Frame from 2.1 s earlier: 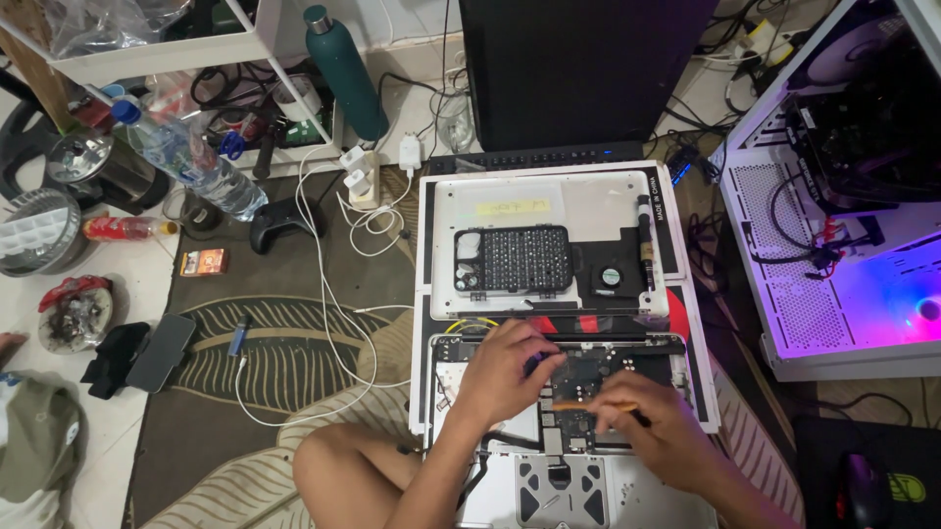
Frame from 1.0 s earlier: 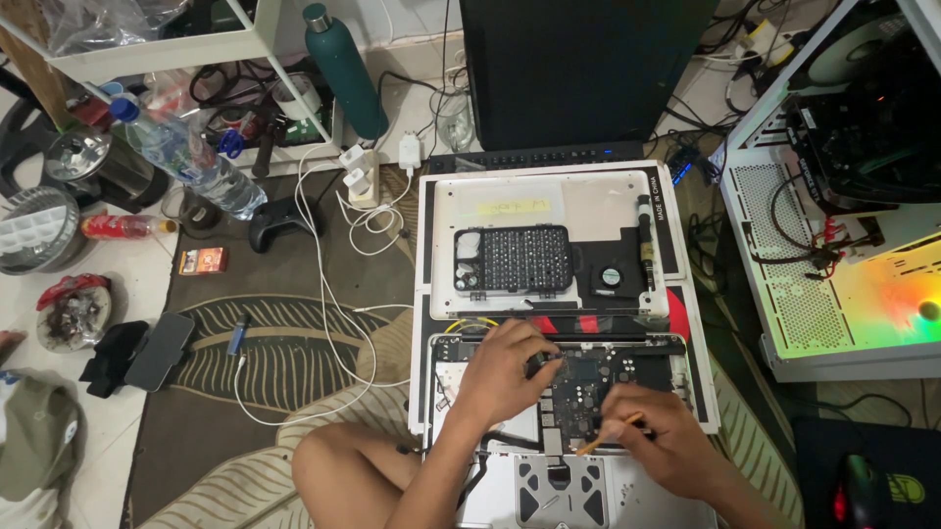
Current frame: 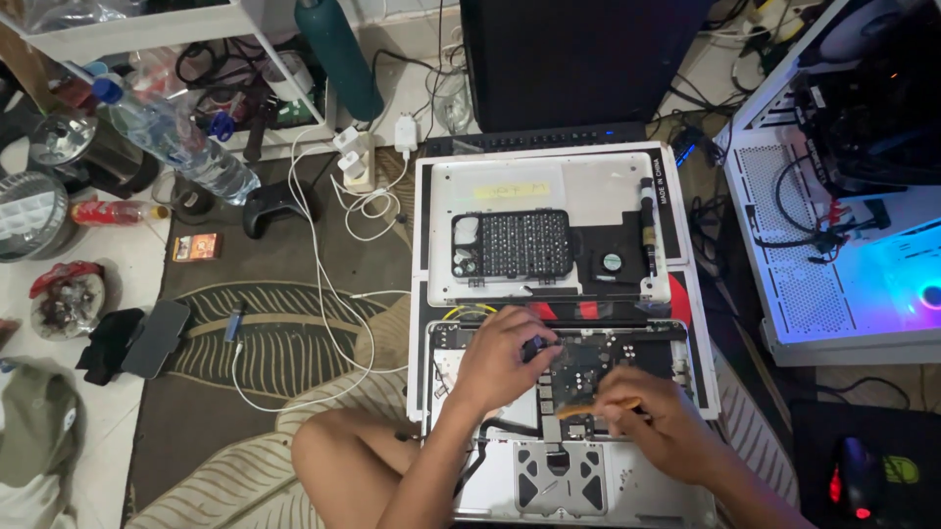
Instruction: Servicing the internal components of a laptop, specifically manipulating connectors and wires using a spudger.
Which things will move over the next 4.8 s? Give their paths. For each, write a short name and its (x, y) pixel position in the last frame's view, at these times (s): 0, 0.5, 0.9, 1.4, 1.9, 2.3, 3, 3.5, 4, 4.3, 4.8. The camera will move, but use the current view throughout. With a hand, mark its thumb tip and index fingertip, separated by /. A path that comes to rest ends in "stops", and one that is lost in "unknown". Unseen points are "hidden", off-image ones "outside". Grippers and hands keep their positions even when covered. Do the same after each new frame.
small orange cleaning brush: (597, 407) (611, 409) (620, 431) (602, 432) (603, 362) (614, 402) (620, 377) (635, 409) (665, 349) (673, 357) (669, 398)
right hand: (608, 412)/(598, 415) (622, 414)/(612, 419) (621, 429)/(618, 442) (600, 431)/(598, 440) (611, 384)/(596, 375) (621, 403)/(613, 407) (632, 383)/(621, 385) (637, 393)/(638, 420) (683, 344)/(664, 350) (700, 361)/(682, 357) (678, 395)/(669, 403)

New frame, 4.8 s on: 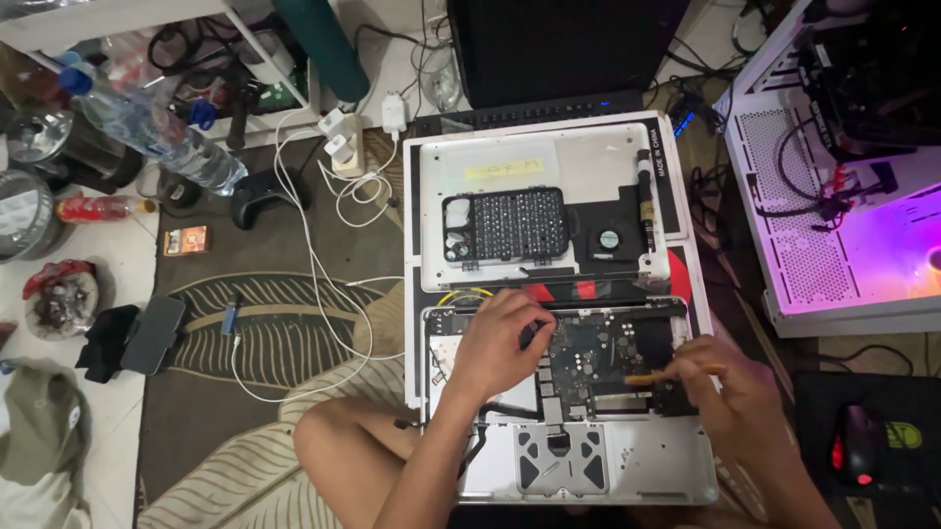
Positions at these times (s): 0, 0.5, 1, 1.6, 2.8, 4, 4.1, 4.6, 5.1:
small orange cleaning brush: (672, 375) (701, 381) (646, 367) (667, 359) (740, 350) (790, 374) (755, 387) (771, 364) (745, 351)
right hand: (681, 371)/(672, 379) (707, 361)/(708, 392) (654, 396)/(647, 379) (683, 379)/(667, 358) (759, 341)/(749, 338) (820, 369)/(811, 360) (782, 380)/(769, 369) (803, 363)/(789, 356) (773, 347)/(763, 336)

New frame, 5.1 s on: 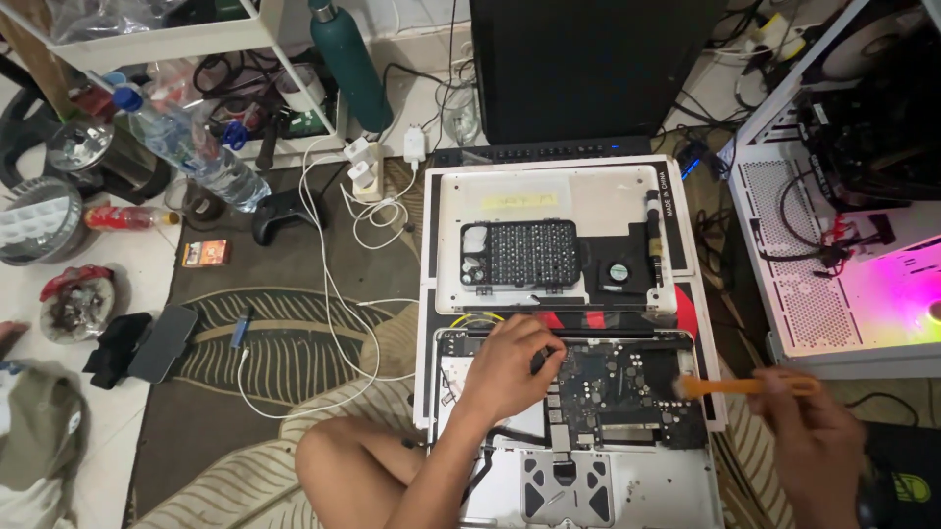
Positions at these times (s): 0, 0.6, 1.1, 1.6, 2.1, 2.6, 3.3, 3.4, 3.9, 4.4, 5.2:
small orange cleaning brush: (747, 386) (695, 342) (649, 358) (622, 376) (640, 369) (647, 364) (640, 375) (651, 366) (647, 371) stops
right hand: (773, 384)/(763, 373) (714, 339)/(701, 329) (665, 353)/(652, 346) (634, 372)/(624, 367) (655, 368)/(644, 360) (664, 361)/(651, 353) (656, 371)/(642, 365) (668, 365)/(657, 356) (664, 370)/(649, 364) stops

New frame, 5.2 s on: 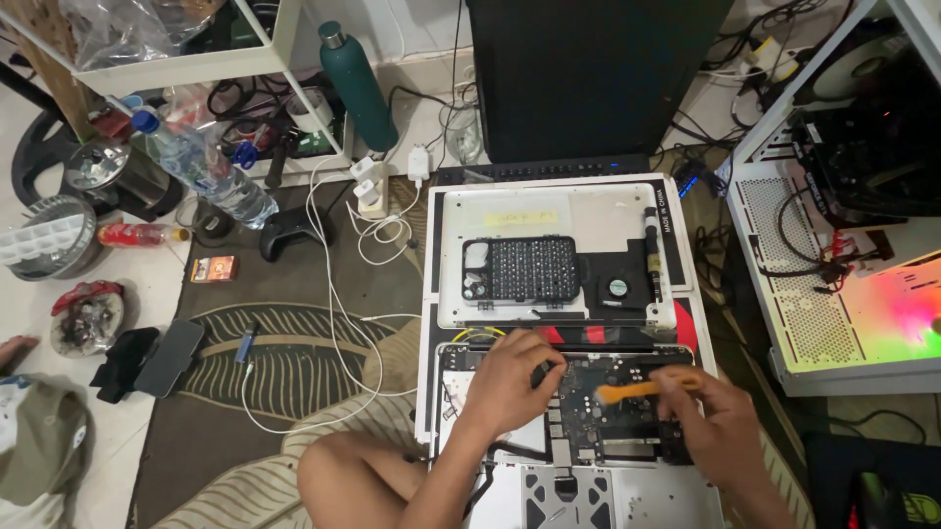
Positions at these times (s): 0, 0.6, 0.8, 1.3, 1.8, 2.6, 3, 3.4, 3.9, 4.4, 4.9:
small orange cleaning brush: (648, 388) (652, 386) (646, 395) (653, 388) (649, 388) (659, 380) (617, 410) (604, 405) (606, 401) (611, 414) (608, 428)
right hand: (667, 383)/(650, 378) (669, 384)/(654, 378) (665, 392)/(650, 390) (675, 383)/(658, 375) (668, 384)/(652, 381) (678, 384)/(665, 374) (636, 416)/(619, 412) (615, 424)/(603, 413) (617, 422)/(604, 409) (618, 429)/(605, 421) (621, 438)/(609, 437)

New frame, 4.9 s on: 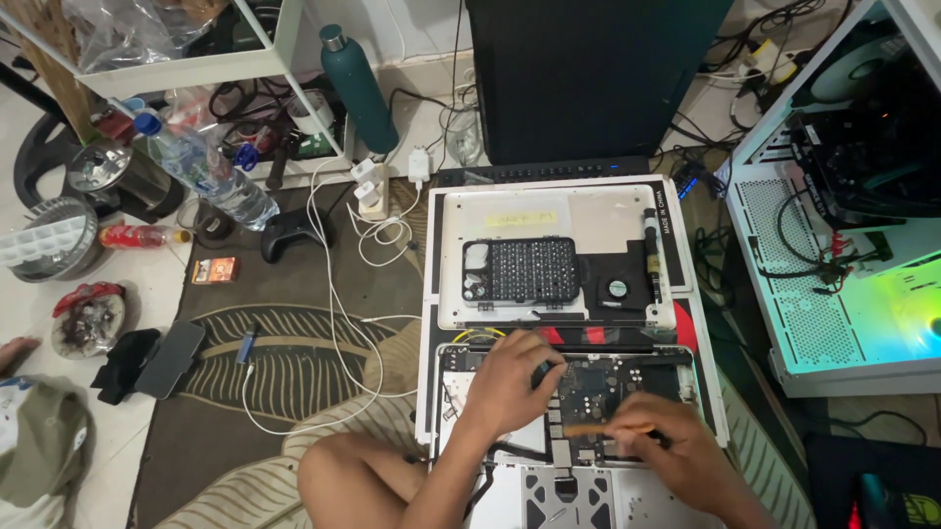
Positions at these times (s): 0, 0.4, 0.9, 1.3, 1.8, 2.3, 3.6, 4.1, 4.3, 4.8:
small orange cleaning brush: (607, 429) (607, 429) (607, 421) (612, 426) (613, 423) (616, 416) (616, 396) (617, 401) (618, 422) (619, 400)
right hand: (619, 439)/(608, 438) (619, 438)/(611, 441) (617, 433)/(605, 431) (625, 433)/(618, 433) (627, 428)/(616, 426) (627, 425)/(619, 424) (626, 417)/(614, 407) (629, 418)/(615, 414) (630, 426)/(618, 425) (628, 417)/(616, 408)

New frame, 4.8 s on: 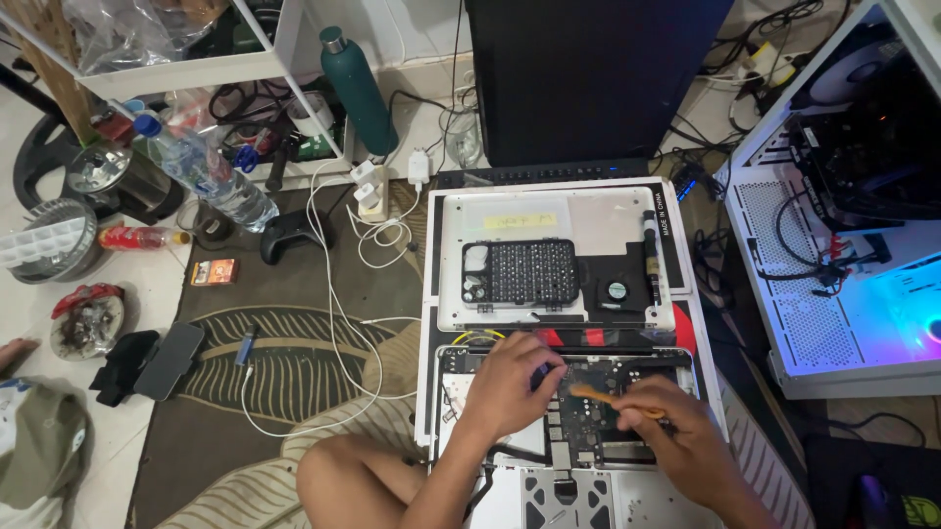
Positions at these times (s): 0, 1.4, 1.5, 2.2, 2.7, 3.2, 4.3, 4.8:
small orange cleaning brush: (617, 401) (607, 407) (609, 393) (608, 431) (617, 436) (630, 411) (625, 415) (621, 401)
right hand: (627, 418)/(615, 409) (621, 421)/(608, 414) (618, 415)/(605, 402) (622, 435)/(607, 435) (628, 433)/(617, 440) (645, 410)/(630, 412) (635, 427)/(622, 422) (628, 423)/(616, 411)

